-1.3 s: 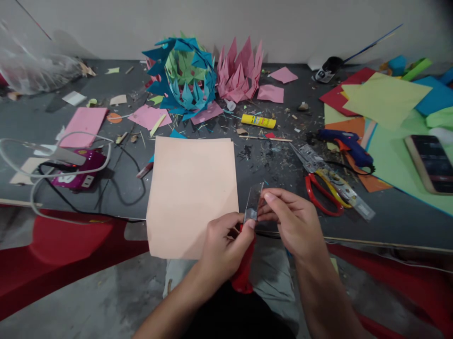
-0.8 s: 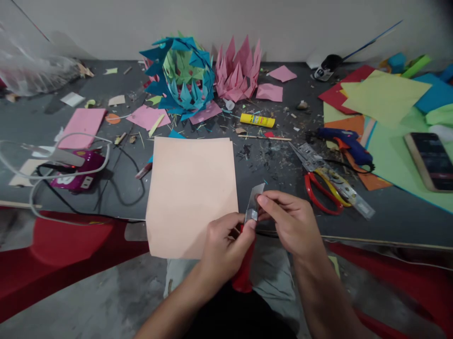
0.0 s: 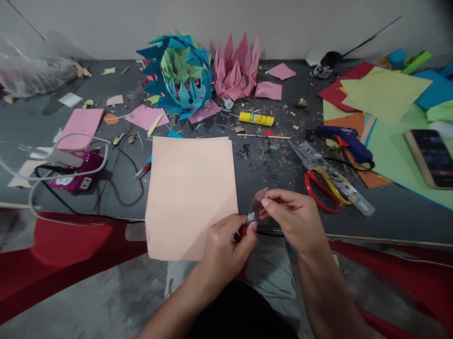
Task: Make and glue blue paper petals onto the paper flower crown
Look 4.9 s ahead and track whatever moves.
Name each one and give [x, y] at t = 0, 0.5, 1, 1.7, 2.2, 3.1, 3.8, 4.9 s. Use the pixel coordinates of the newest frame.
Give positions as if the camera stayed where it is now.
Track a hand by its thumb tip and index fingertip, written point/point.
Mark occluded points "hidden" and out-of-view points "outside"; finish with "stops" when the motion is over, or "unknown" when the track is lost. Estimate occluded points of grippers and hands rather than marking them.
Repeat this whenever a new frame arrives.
red and black utility knife: [248, 226] [249, 229] [249, 226] [250, 226] [250, 229] [251, 234] [251, 235] [242, 231]
left hand: [253, 224]/[254, 233] [253, 224]/[254, 237] [254, 226]/[255, 235] [255, 226]/[256, 235] [254, 223]/[253, 238] [257, 227]/[255, 246] [256, 229]/[256, 245] [245, 221]/[243, 240]
right hand: [260, 200]/[256, 204] [263, 200]/[258, 202] [264, 201]/[260, 206] [264, 201]/[260, 205] [264, 199]/[260, 200] [265, 202]/[263, 206] [269, 194]/[265, 196] [286, 180]/[283, 190]

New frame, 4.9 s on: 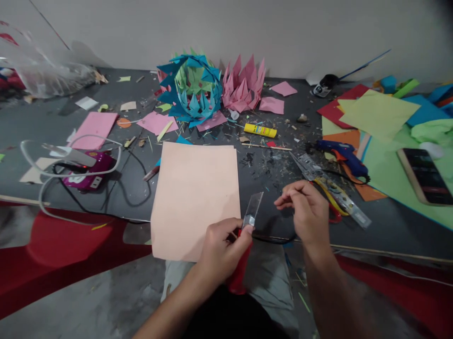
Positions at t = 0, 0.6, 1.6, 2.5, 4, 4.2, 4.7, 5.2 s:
red and black utility knife: [246, 235] [247, 236] [243, 238] [231, 257] [246, 260] stops
left hand: [249, 226]/[247, 244] [250, 226]/[249, 242] [248, 224]/[249, 238] [234, 217]/[244, 241] [250, 239]/[259, 264] [250, 236]/[259, 266] [252, 236]/[262, 270] [250, 236]/[265, 271]
right hand: [289, 189]/[285, 197] [261, 198]/[257, 201] [257, 206]/[253, 213] [264, 202]/[264, 196] [248, 227]/[254, 235] [247, 226]/[248, 233] [249, 228]/[254, 234] [250, 227]/[248, 233]

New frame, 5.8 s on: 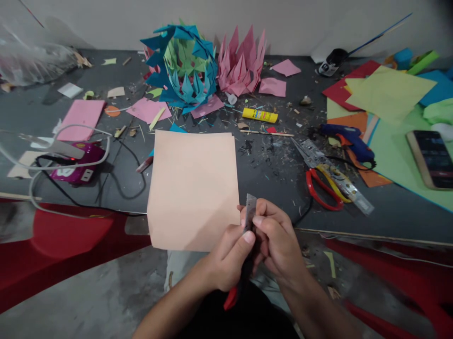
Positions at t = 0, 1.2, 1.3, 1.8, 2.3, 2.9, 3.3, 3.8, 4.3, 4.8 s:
red and black utility knife: [247, 254] [251, 222] [250, 222] [250, 219] [250, 221] [251, 227] stops
left hand: [253, 230]/[261, 261] [237, 197]/[241, 193] [239, 196]/[242, 192] [234, 197]/[239, 194] [229, 197]/[235, 200] [229, 199]/[234, 201] [230, 201]/[232, 204] [244, 198]/[235, 193] [235, 193]/[234, 198] [232, 190]/[232, 198]
right hand: [249, 215]/[256, 227] [251, 224]/[240, 208] [249, 224]/[239, 206] [244, 229]/[240, 207] [245, 230]/[241, 209] [253, 229]/[242, 221] [254, 230]/[240, 224] [253, 231]/[241, 219] stops

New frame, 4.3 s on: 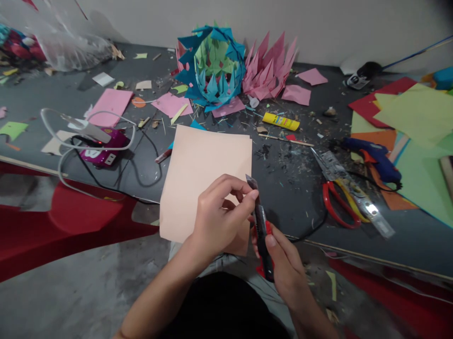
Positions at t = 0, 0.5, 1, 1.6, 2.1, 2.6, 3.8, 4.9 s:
left hand: [253, 193]/[253, 198] [251, 190]/[251, 198] [248, 190]/[245, 199] [259, 192]/[261, 186] [253, 187]/[256, 188] [250, 184]/[251, 193] [257, 187]/[259, 182] [250, 186]/[252, 192]

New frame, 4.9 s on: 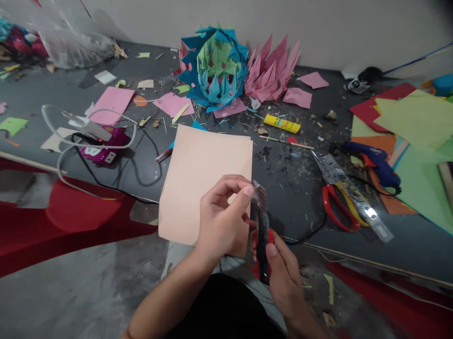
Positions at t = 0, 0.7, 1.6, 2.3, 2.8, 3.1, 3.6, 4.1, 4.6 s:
red and black utility knife: [263, 234] [262, 233] [264, 234] [264, 233] [267, 235] [272, 234] [277, 233] [279, 231] [275, 234]
translucent scrap of dried glue: hidden hidden [254, 196] [257, 196] [260, 196] [267, 198] [273, 204] [271, 210] [273, 195]
left hand: [251, 188]/[253, 194] [252, 187]/[257, 188] [250, 187]/[252, 191] [254, 184]/[258, 191] [257, 188]/[258, 196] [260, 191]/[260, 199] [266, 200]/[264, 210] [261, 211]/[262, 220] [278, 210]/[271, 198]
right hand: [263, 244]/[253, 228] [262, 244]/[249, 224] [264, 245]/[251, 227] [264, 245]/[255, 224] [267, 248]/[258, 229] [273, 246]/[260, 227] [279, 243]/[263, 226] [284, 240]/[263, 227] [276, 242]/[261, 227]

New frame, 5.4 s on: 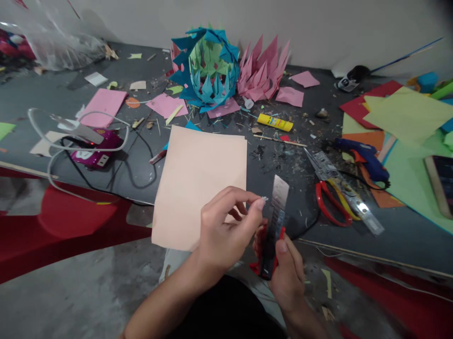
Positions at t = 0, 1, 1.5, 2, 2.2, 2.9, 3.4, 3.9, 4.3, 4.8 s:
red and black utility knife: [273, 230] [271, 234] [266, 242] [261, 250] [261, 249] [262, 246] [261, 246] [264, 246] [266, 248] [266, 251]
left hand: [258, 201]/[260, 206] [164, 210]/[160, 206] unknown
right hand: [275, 238]/[259, 225] [281, 236]/[255, 221] [275, 242]/[247, 228] [268, 251]/[243, 239] [267, 248]/[240, 237] [270, 247]/[245, 235] [268, 247]/[242, 238] [272, 245]/[245, 234] [274, 244]/[246, 233] [273, 238]/[254, 236]

